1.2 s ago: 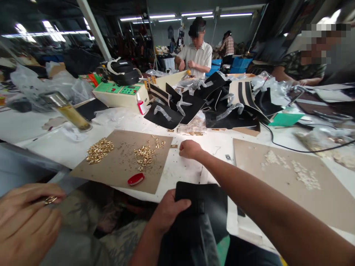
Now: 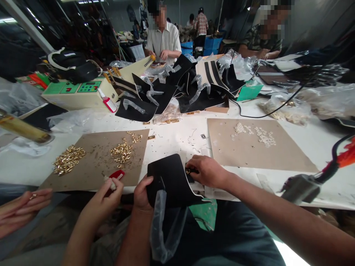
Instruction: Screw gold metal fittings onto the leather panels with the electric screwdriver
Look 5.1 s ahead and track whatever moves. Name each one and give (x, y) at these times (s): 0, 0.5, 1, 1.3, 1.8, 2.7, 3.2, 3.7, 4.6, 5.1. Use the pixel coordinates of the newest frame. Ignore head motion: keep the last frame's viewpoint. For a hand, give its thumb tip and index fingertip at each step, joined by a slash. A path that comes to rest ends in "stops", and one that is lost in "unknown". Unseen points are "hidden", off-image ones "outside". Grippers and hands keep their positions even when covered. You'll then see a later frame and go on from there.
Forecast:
black and beige striped leather panel: (171, 183) (170, 181) (170, 181) (171, 181) (170, 180) (170, 181) (171, 179) (191, 205) (216, 245) (199, 208)
left hand: (102, 172)/(103, 170) (156, 176)/(155, 174) (154, 176)/(154, 171) (154, 175)/(155, 169) (155, 174)/(156, 168) (153, 174)/(151, 165) (145, 168)/(147, 164) unknown
right hand: (193, 173)/(188, 171) (189, 173)/(186, 174) (188, 170)/(186, 172) (189, 170)/(187, 170) (189, 169)/(189, 170) (188, 171)/(187, 169) (190, 170)/(190, 172) (197, 236)/(196, 192) (202, 196)/(204, 197) (192, 169)/(198, 174)

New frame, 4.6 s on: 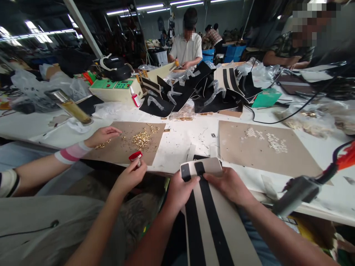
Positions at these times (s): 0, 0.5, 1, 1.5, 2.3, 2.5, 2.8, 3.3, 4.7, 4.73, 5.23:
black and beige striped leather panel: (211, 214) (201, 189) (200, 194) (197, 192) (200, 180) (201, 177) (200, 173) (200, 171) (196, 189) (197, 189) (196, 192)
right hand: (204, 176)/(206, 179) (199, 158)/(203, 164) (200, 158)/(204, 162) (200, 158)/(203, 162) (197, 156)/(199, 156) (214, 149)/(216, 146) (251, 136)/(250, 135) (249, 134)/(246, 134) (240, 143)/(241, 145) (236, 144)/(236, 146) (196, 159)/(195, 162)

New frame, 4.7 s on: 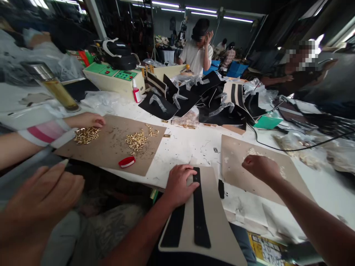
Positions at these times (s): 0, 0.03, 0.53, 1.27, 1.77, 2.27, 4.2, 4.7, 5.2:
black and beige striped leather panel: (197, 214) (198, 215) (197, 220) (196, 213) (196, 212) (199, 226) (198, 206) (216, 202) (195, 214)
grey electric screwdriver: (302, 232) (302, 232) (302, 232) (302, 232) (262, 192) (222, 153) (320, 241) (326, 244) (326, 244)
left hand: (195, 183)/(197, 175) (195, 184)/(197, 175) (197, 184)/(197, 175) (197, 180)/(198, 173) (196, 179)/(198, 173) (198, 183)/(199, 176) (174, 185)/(181, 180) (203, 204)/(204, 206) (192, 198)/(194, 189)
right hand: (245, 164)/(245, 166) (242, 165)/(241, 167) (200, 177)/(198, 181) (273, 215)/(273, 213) unknown

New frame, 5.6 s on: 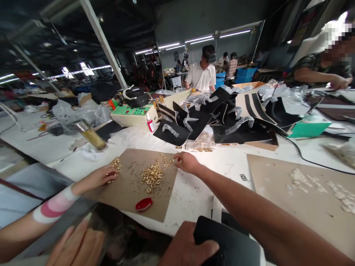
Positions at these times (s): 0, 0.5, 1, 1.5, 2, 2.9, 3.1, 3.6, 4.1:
black and beige striped leather panel: (227, 248) (219, 248) outside outside outside outside outside outside outside
small gold metal fitting: hidden (178, 158) (226, 201) (227, 212) (229, 226) (238, 236) stops
left hand: (140, 179)/(142, 185) (192, 229)/(194, 228) outside outside outside outside outside outside/(224, 261) outside/(226, 248)
right hand: (176, 165)/(174, 161) (176, 162)/(178, 160) (226, 201)/(226, 203) (229, 229)/(229, 229) (230, 226)/(232, 230) outside/(280, 256) outside outside outside

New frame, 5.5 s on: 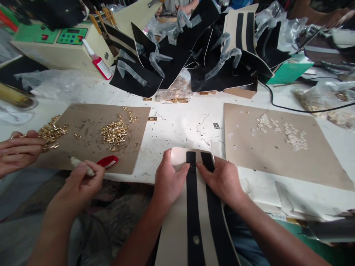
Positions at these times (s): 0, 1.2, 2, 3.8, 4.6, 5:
black and beige striped leather panel: (195, 214) (198, 180) (193, 213) (193, 216) (195, 224) (194, 222)
grey electric screwdriver: (336, 231) (336, 231) hidden hidden (227, 141) (214, 148)
small white plastic washer: hidden hidden (243, 137) (193, 168) hidden hidden
left hand: (187, 163)/(179, 149) (191, 163)/(189, 161) (193, 172)/(190, 167) (194, 171)/(194, 167) (197, 172)/(194, 166) (195, 170)/(193, 166)
right hand: (199, 162)/(205, 168) (268, 130)/(264, 128) (244, 139)/(243, 143) unknown

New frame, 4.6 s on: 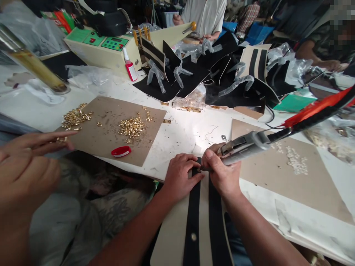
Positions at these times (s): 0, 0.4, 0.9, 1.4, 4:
black and beige striped leather panel: (197, 222) (196, 220) (193, 216) (197, 200) hidden
black and beige striped leather panel: (233, 94) (233, 94) (233, 94) (233, 94) (238, 81)
grey electric screwdriver: (236, 150) (222, 154) (213, 151) (287, 196) hidden
left hand: (204, 175)/(201, 168) (202, 172)/(200, 168) (201, 171)/(201, 164) (198, 173)/(200, 169) (177, 155)/(181, 153)
right hand: (206, 151)/(210, 161) (197, 160)/(204, 163) (191, 161)/(200, 162) (269, 197)/(271, 185) (265, 57)/(260, 60)

